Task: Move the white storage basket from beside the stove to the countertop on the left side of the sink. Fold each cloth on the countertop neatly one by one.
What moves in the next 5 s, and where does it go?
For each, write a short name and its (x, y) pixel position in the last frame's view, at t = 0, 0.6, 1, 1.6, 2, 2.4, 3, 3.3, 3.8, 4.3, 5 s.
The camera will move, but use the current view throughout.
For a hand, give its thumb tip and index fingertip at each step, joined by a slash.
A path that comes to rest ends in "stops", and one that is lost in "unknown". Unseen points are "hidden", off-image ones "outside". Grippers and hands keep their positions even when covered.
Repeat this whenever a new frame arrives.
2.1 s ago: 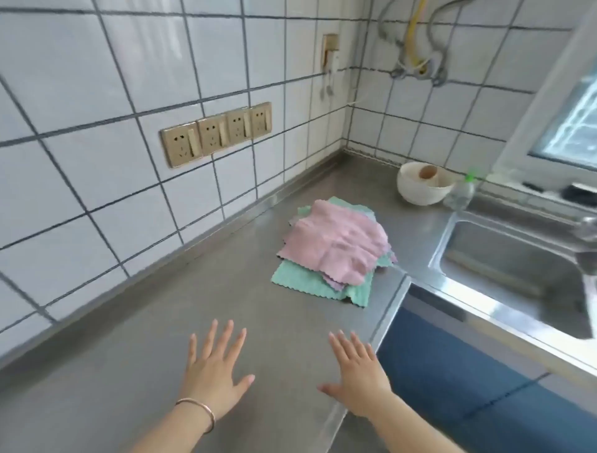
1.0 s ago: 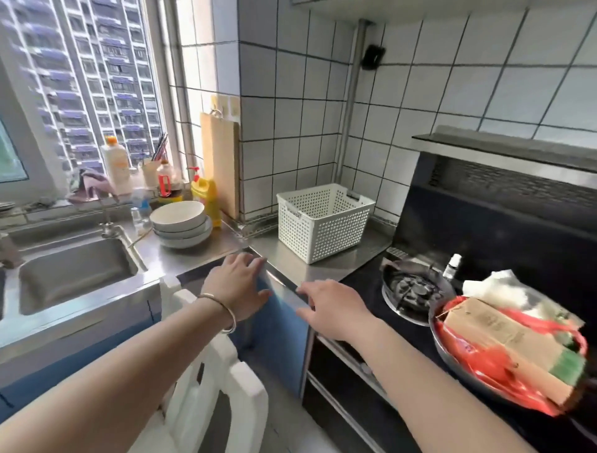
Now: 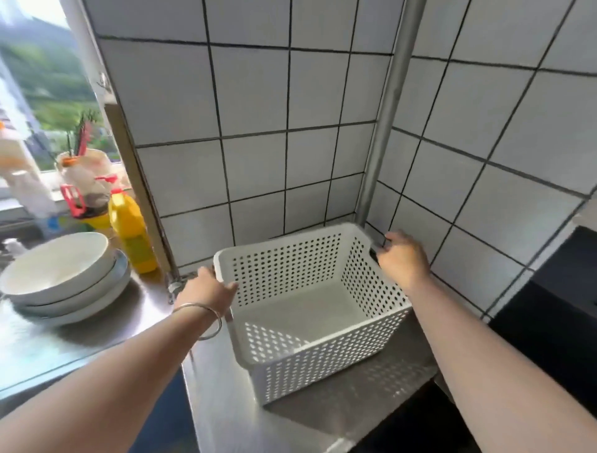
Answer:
white perforated storage basket: (311, 308) (307, 304) (194, 283) hidden hidden hidden hidden hidden hidden hidden hidden
left hand: (235, 282)/(212, 280) (214, 276)/(213, 296) outside unknown
right hand: (382, 246)/(387, 236) (372, 240)/(379, 249) (309, 202)/(320, 215) unknown

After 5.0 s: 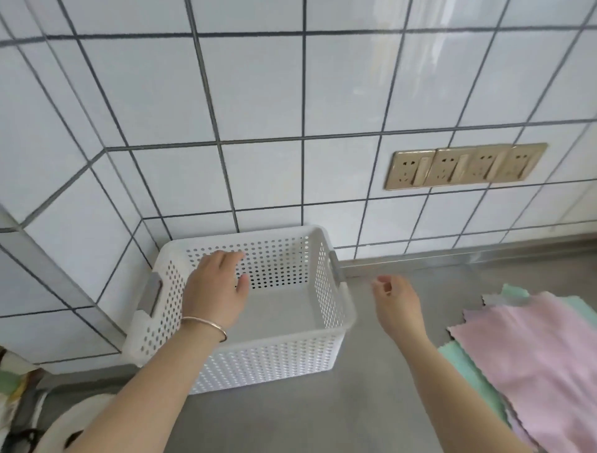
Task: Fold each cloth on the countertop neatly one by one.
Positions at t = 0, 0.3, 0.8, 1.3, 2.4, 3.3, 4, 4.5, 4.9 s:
green and pink cloth: (536, 364) (536, 364) (536, 364) (548, 371) (434, 385) outside (371, 429) (370, 429) (377, 420)
left hand: (242, 272)/(242, 255) (420, 343)/(420, 324) (532, 450)/(528, 435) outside/(566, 439) (437, 414)/outside outside outside/(299, 451) outside outside/(398, 434)
right hand: (378, 281)/(378, 278) (469, 390)/(461, 377) outside outside outside outside (460, 428)/(475, 446) (456, 423)/(466, 441) (480, 438)/(470, 411)

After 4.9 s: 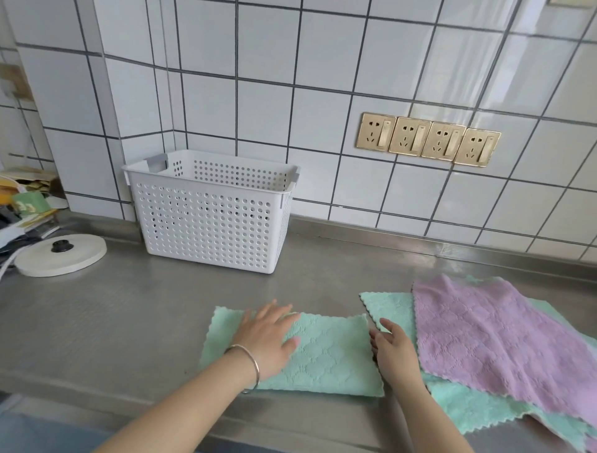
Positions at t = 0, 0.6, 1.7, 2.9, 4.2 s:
green and pink cloth: (303, 353) (293, 347) (255, 334) (214, 305) (183, 295)
gray and purple cloth: (499, 344) (499, 344) (499, 344) (499, 344) (479, 338)
left hand: (296, 333)/(300, 307) (321, 361)/(308, 317) (222, 321)/(218, 317) (177, 307)/(194, 282) (450, 365)/(448, 360)
right hand: (377, 337)/(379, 322) (358, 371)/(371, 374) (280, 364)/(260, 325) (178, 326)/(200, 297) (484, 390)/(472, 361)

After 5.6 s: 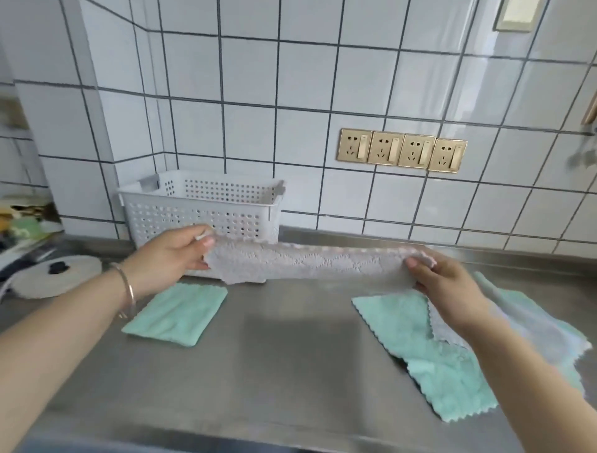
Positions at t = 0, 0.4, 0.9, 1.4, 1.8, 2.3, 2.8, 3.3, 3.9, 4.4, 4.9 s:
gray and purple cloth: (312, 262) (297, 386) (302, 374) (303, 370) (303, 367) (309, 365) (297, 364) (272, 348) (252, 355) (254, 352) (305, 295)
left hand: (221, 239)/(221, 252) (192, 398)/(172, 415) (228, 318)/(222, 334) (233, 316)/(223, 321) (244, 326)/(232, 314) (321, 377)/(316, 337) (322, 352)/(314, 331) (263, 315)/(269, 323) (220, 333)/(214, 329) (253, 382)/(248, 338) (305, 309)/(296, 288)
right hand: (404, 259)/(403, 273) (380, 411)/(400, 426) (368, 349)/(375, 363) (374, 341)/(376, 358) (373, 339)/(383, 340) (380, 380)/(387, 375) (366, 365)/(366, 360) (298, 380)/(288, 331) (284, 391)/(264, 359) (262, 389)/(265, 403) (305, 313)/(315, 296)

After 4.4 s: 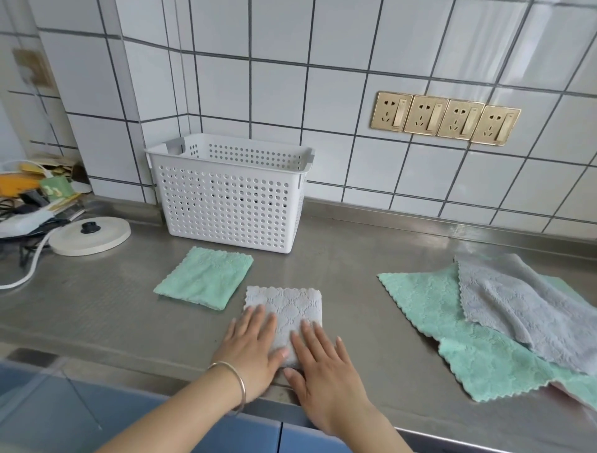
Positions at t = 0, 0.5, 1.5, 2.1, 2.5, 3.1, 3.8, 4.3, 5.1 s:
gray and purple cloth: (283, 318) (333, 264) (335, 241) stops
gray and purple cloth: (522, 306) (522, 306) (522, 306) (533, 304) (513, 259) (383, 245) (328, 310) (325, 354) (322, 343)
left hand: (285, 346)/(276, 304) (332, 280)/(322, 259) (450, 287)/(449, 276) (482, 306)/(488, 309) (487, 225)/(490, 230) (326, 143)/(321, 165) (240, 296)/(235, 309) (252, 297)/(241, 319) (260, 293)/(257, 282)
right hand: (292, 354)/(292, 366) (335, 284)/(342, 267) (473, 321)/(471, 310) (505, 326)/(503, 320) outside/(590, 288) (489, 219)/(503, 237) (427, 342)/(450, 366) (408, 343)/(435, 363) (392, 317)/(406, 301)

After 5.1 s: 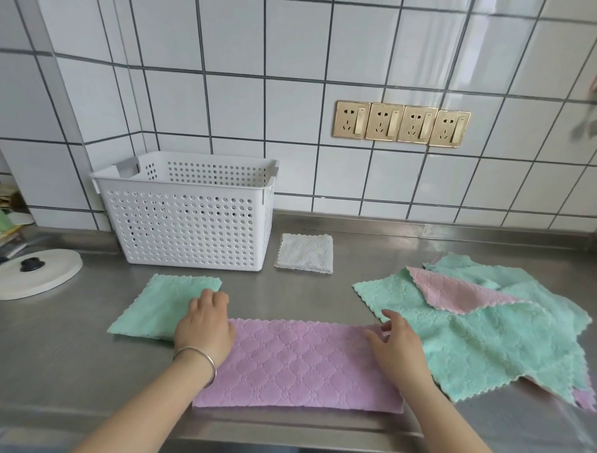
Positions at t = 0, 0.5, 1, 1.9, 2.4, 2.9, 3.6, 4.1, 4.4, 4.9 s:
gray and purple cloth: (300, 364) (306, 364) (281, 352) (252, 354) (257, 358) (309, 244) (305, 249) (294, 250) stops
green and pink cloth: (452, 329) (452, 329) (452, 329) (452, 329) (452, 329) (452, 329) (452, 329) (425, 332) (426, 329) (395, 236)
left hand: (229, 319)/(226, 307) (324, 382)/(320, 331) (314, 307)/(309, 333) (230, 338)/(218, 348) (235, 352)/(207, 356) (288, 241)/(286, 220) (294, 246)/(285, 225) (377, 288)/(362, 268) (378, 285)/(363, 274) (326, 179)/(322, 188)
right hand: (368, 329)/(381, 310) (373, 382)/(387, 370) (296, 352)/(294, 354) (290, 387)/(272, 349) (285, 357)/(299, 371) (328, 246)/(330, 252) (328, 250)/(334, 245) (434, 298)/(439, 292) (461, 290)/(450, 287) (457, 178)/(450, 185)

